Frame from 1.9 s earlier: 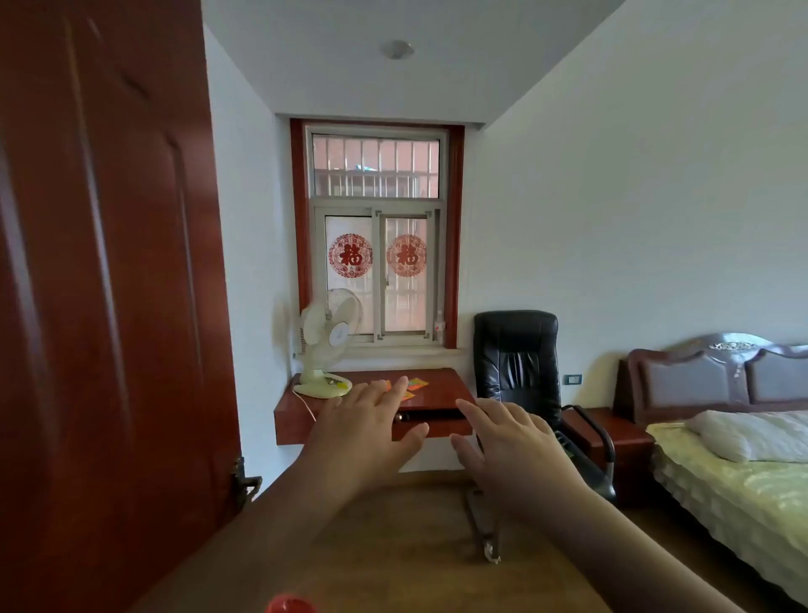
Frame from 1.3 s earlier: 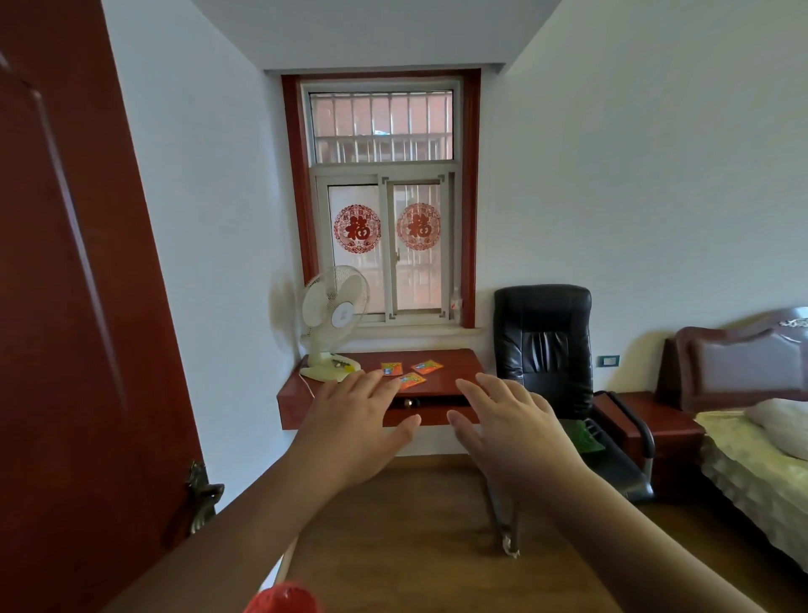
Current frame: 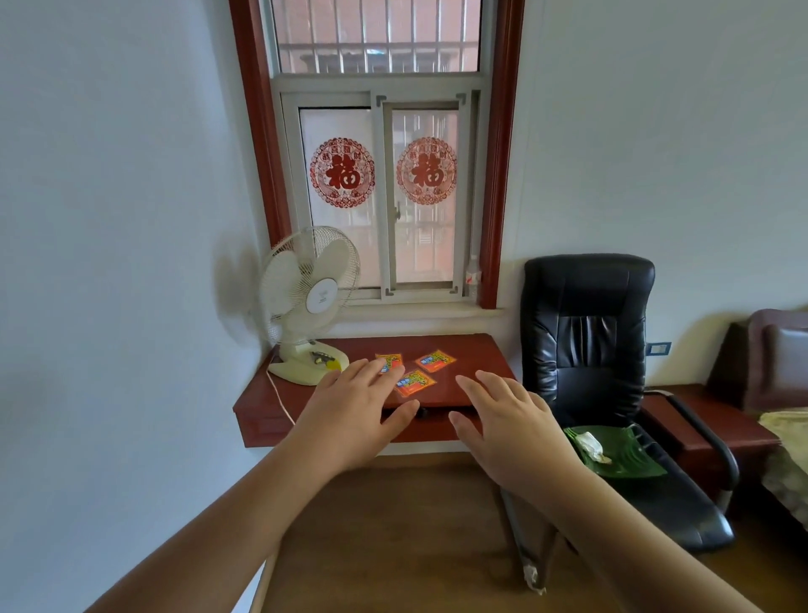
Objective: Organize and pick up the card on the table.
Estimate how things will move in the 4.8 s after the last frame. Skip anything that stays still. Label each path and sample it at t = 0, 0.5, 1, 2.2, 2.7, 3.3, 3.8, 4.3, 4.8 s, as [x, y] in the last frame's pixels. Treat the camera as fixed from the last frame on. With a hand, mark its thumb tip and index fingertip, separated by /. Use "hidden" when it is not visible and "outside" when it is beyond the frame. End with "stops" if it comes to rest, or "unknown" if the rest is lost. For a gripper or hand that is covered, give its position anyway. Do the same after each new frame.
orange heat-patch packet: [413, 382] [413, 382] [413, 382] [413, 382] [413, 382] [411, 385] [424, 362] [435, 360] [433, 364]
left hand: [414, 399]/[402, 358] [442, 360]/[429, 334] [412, 350]/[405, 329] [409, 348]/[405, 339] [394, 359]/[392, 353] [383, 359]/[379, 360] [395, 365]/[374, 366] stops
right hand: [449, 408]/[458, 368] [468, 360]/[473, 336] [426, 349]/[433, 332] [431, 345]/[436, 340] [418, 371]/[430, 365] [418, 384]/[438, 383] [430, 361]/[436, 360] [443, 358]/[447, 359] [442, 359]/[457, 359]

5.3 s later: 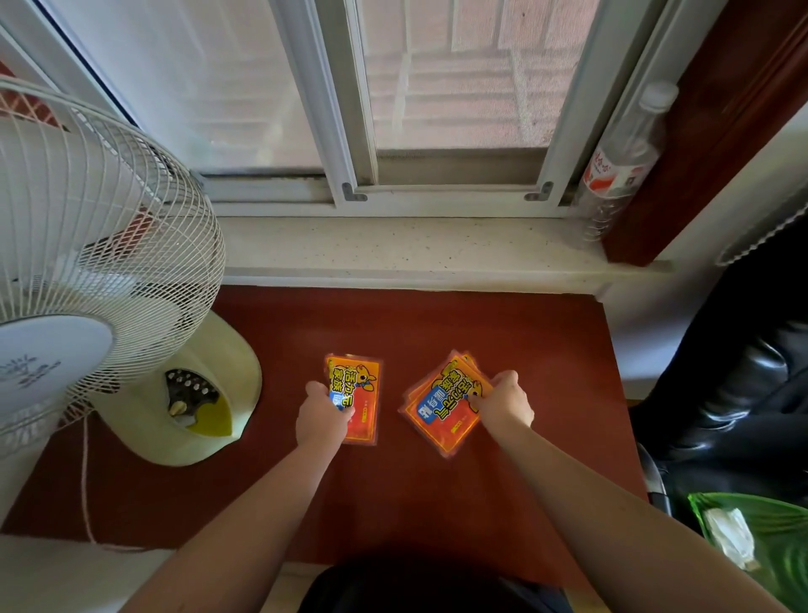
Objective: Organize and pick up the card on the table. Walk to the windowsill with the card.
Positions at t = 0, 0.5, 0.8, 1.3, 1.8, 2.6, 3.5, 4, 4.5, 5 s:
orange heat-patch packet: [352, 399] [361, 402] [361, 412] [368, 406] [359, 422] [454, 585] outside hidden hidden hidden
orange heat-patch packet: [446, 404] [448, 386] [448, 391] [454, 407] [458, 442] outside hidden hidden hidden hidden
left hand: [351, 409]/[326, 400] [360, 412]/[347, 404] [363, 420]/[350, 403] [355, 413]/[358, 398] [339, 418]/[352, 400] [445, 569]/[468, 563] outside unknown
right hand: [472, 397]/[495, 385] [463, 382]/[465, 379] [465, 369]/[461, 375] [464, 385]/[460, 387] [466, 425]/[461, 419] outside unknown

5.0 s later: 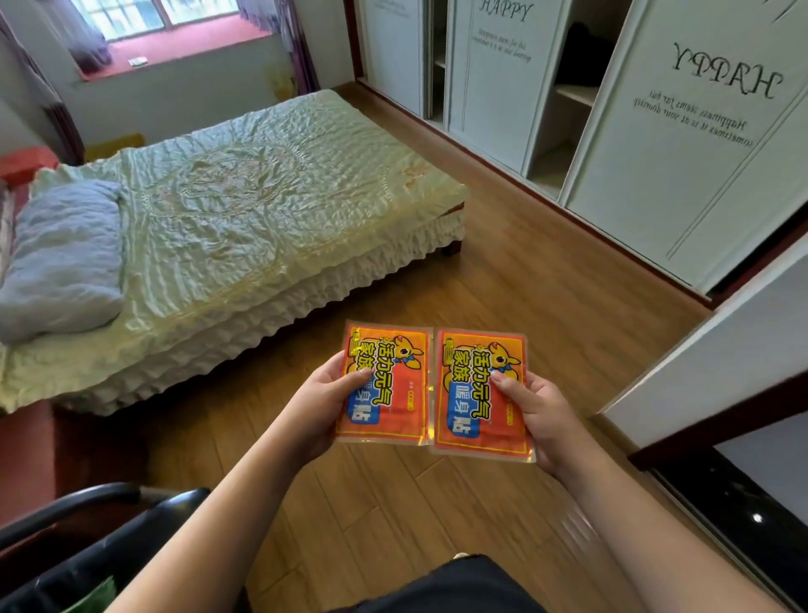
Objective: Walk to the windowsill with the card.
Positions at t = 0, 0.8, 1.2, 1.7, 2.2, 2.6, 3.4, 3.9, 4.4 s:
orange heat-patch packet: [385, 384] [407, 241] [439, 204] [504, 156] [506, 124] [494, 95] [533, 64] [526, 50] [493, 35]
orange heat-patch packet: [482, 393] [482, 253] [503, 216] [562, 164] [556, 135] [538, 100] [568, 65] [562, 48] [528, 30]
left hand: [374, 370]/[374, 359] [399, 227]/[404, 227] [434, 191]/[437, 193] [500, 148]/[502, 147] [502, 116]/[503, 116] [490, 90]/[492, 88] [530, 59]/[530, 57] [522, 47]/[522, 43] [489, 31]/[488, 30]
right hand: [491, 378]/[483, 373] [487, 238]/[485, 244] [512, 200]/[510, 208] [568, 149]/[562, 158] [562, 123]/[559, 129] [542, 87]/[540, 98] [571, 52]/[565, 65] [566, 37]/[560, 48] [529, 22]/[527, 26]

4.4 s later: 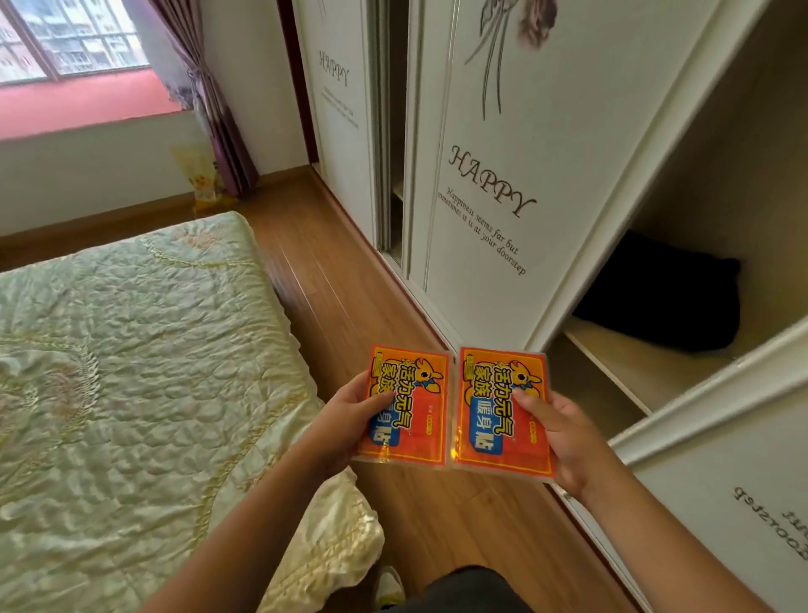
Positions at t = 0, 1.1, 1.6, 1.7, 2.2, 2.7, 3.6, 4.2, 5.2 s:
orange heat-patch packet: [405, 404] [424, 258] [379, 238] [361, 230] [297, 190] [298, 153] [262, 122] [239, 99] [203, 74]
orange heat-patch packet: [504, 412] [479, 255] [431, 231] [412, 224] [356, 187] [341, 147] [298, 113] [274, 94] [233, 68]
left hand: [394, 394]/[398, 378] [421, 248]/[415, 246] [374, 233]/[370, 232] [355, 224]/[352, 224] [289, 185]/[290, 184] [291, 144]/[289, 149] [256, 117]/[254, 118] [233, 91]/[233, 96] [197, 69]/[196, 72]
right hand: [511, 395]/[506, 389] [483, 239]/[475, 243] [432, 217]/[426, 223] [413, 209]/[409, 216] [356, 174]/[354, 181] [341, 135]/[339, 141] [297, 102]/[297, 109] [272, 81]/[273, 94] [231, 60]/[232, 67]

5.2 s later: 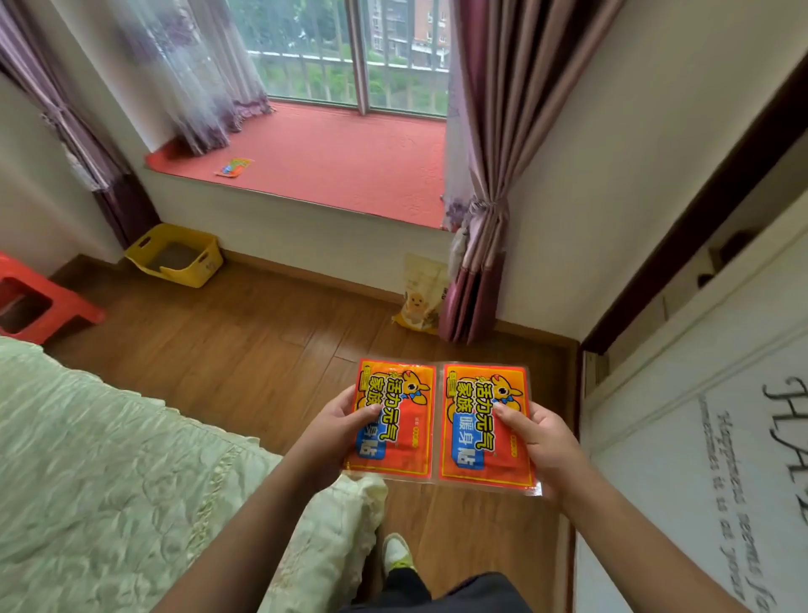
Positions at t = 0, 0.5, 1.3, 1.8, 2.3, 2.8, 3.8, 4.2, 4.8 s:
orange heat-patch packet: [393, 418] [358, 318] [359, 225] [305, 216] [230, 190] [207, 159] [134, 132] [121, 126] [136, 103]
orange heat-patch packet: [486, 425] [434, 318] [416, 208] [352, 197] [275, 176] [248, 147] [169, 120] [156, 114] [167, 100]
left hand: [385, 408]/[386, 393] [352, 307]/[353, 301] [351, 216]/[350, 216] [297, 209]/[297, 211] [222, 186]/[223, 184] [202, 153]/[202, 154] [129, 128]/[131, 127] [116, 120]/[120, 121] [135, 94]/[142, 102]
right hand: [494, 408]/[488, 405] [438, 299]/[437, 306] [416, 194]/[412, 200] [349, 183]/[348, 192] [271, 165]/[272, 173] [243, 137]/[244, 144] [172, 110]/[168, 114] [159, 104]/[155, 108] [173, 92]/[168, 95]

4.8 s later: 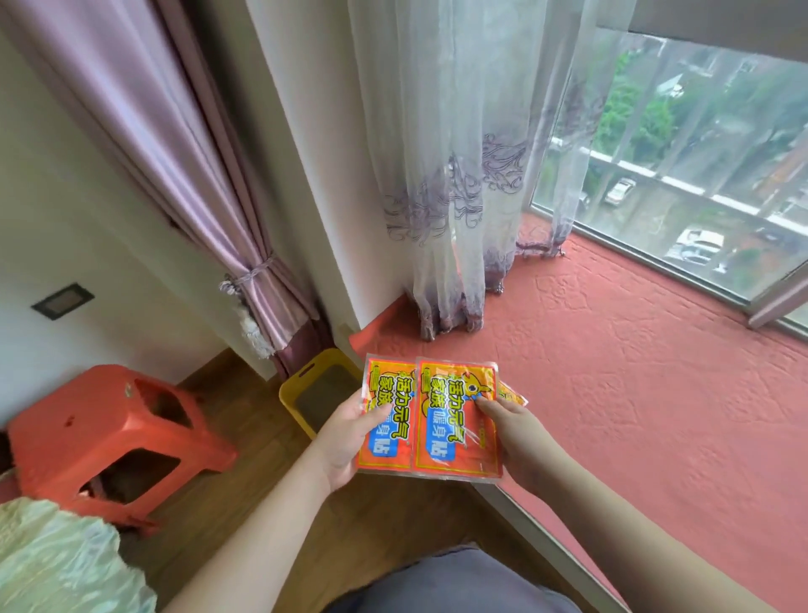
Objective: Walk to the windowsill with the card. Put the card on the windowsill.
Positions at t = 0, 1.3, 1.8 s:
orange heat-patch packet: [456, 418] [492, 393] [487, 406]
left hand: [394, 405]/[397, 395] [491, 374]/[497, 381] [483, 387]/[487, 395]
right hand: [475, 397]/[462, 400] [507, 386]/[530, 383] [508, 419]/[506, 413]

